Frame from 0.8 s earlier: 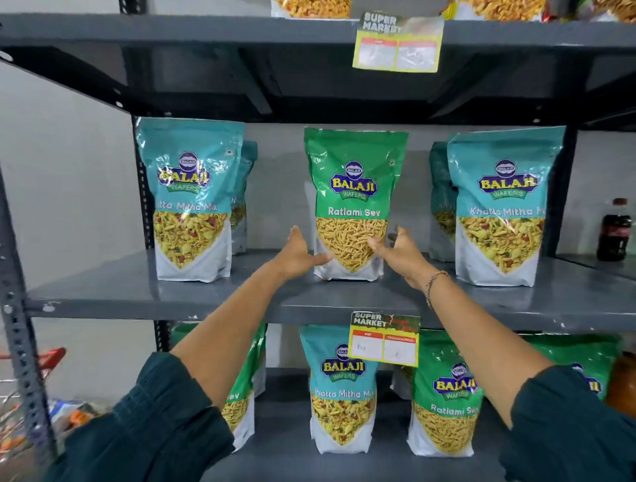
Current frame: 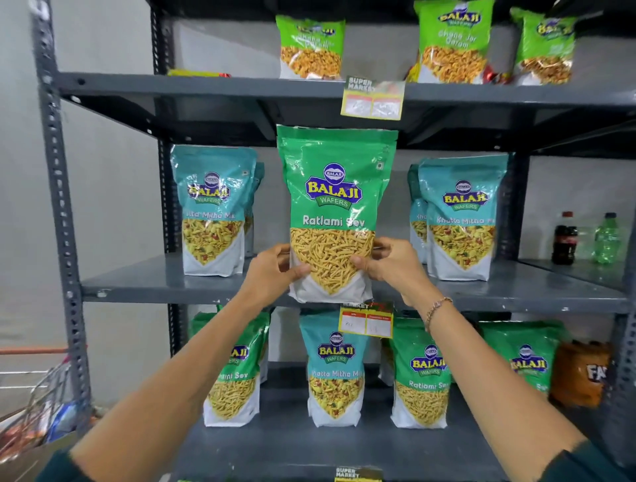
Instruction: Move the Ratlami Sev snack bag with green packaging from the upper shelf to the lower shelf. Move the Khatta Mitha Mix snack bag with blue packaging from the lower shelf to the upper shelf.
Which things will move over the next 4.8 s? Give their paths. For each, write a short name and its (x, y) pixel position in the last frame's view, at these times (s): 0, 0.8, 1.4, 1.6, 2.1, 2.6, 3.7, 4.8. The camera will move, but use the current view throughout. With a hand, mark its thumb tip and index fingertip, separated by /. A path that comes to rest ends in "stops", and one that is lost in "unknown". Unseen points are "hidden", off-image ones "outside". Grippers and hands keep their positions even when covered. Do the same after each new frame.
green Ratlami Sev snack bag: (334, 214) (293, 388) (275, 385) (271, 382) stops
blue Khatta Mitha Mix snack bag: (335, 368) (335, 368) (335, 368) (335, 368) (335, 368) (335, 368) (355, 371) (350, 322)
left hand: (312, 268)/(293, 249) (274, 460)/(256, 426) (249, 437)/(238, 419) (245, 432)/(236, 415) (252, 424)/(235, 427) (333, 411)/(303, 395) (332, 418)/(326, 396) (321, 396)/(310, 373)
right hand: (348, 260)/(359, 249) (311, 451)/(326, 418) (286, 433)/(296, 412) (282, 430)/(292, 412) (293, 429)/(299, 408) (360, 418)/(369, 416) (358, 429)/(378, 420) (368, 407)/(387, 382)

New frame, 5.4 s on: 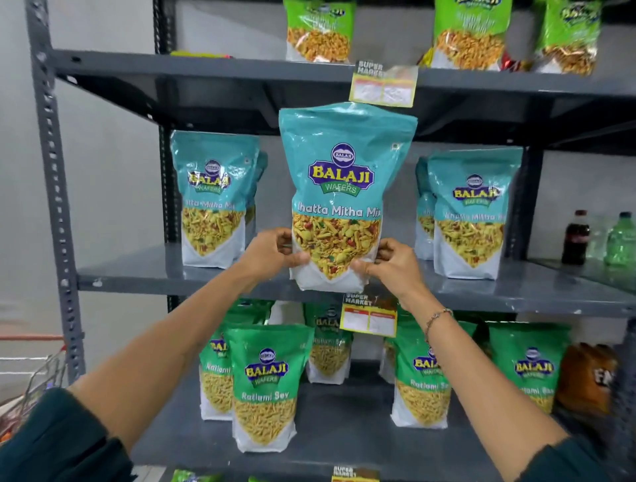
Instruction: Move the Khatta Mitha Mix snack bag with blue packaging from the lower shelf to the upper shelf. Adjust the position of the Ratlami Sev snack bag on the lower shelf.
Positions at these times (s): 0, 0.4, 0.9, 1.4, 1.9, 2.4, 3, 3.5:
green Ratlami Sev snack bag: (266, 387) (266, 387) (266, 387) (266, 387) (266, 387) (266, 387) (266, 377) (322, 367)
blue Khatta Mitha Mix snack bag: (340, 197) (349, 201) (349, 209) (349, 209) (349, 213) (349, 213) hidden hidden
left hand: (310, 257)/(301, 249) (328, 246)/(323, 237) (331, 248)/(328, 242) (331, 247)/(329, 243) (313, 231)/(315, 239) (260, 358)/(267, 362) (245, 436)/(229, 409) (304, 417)/(290, 400)
right hand: (348, 263)/(364, 252) (356, 251)/(368, 240) (357, 253)/(366, 243) (357, 251)/(361, 243) (362, 237)/(359, 234) (304, 382)/(300, 380) (279, 435)/(288, 415) (330, 427)/(333, 402)

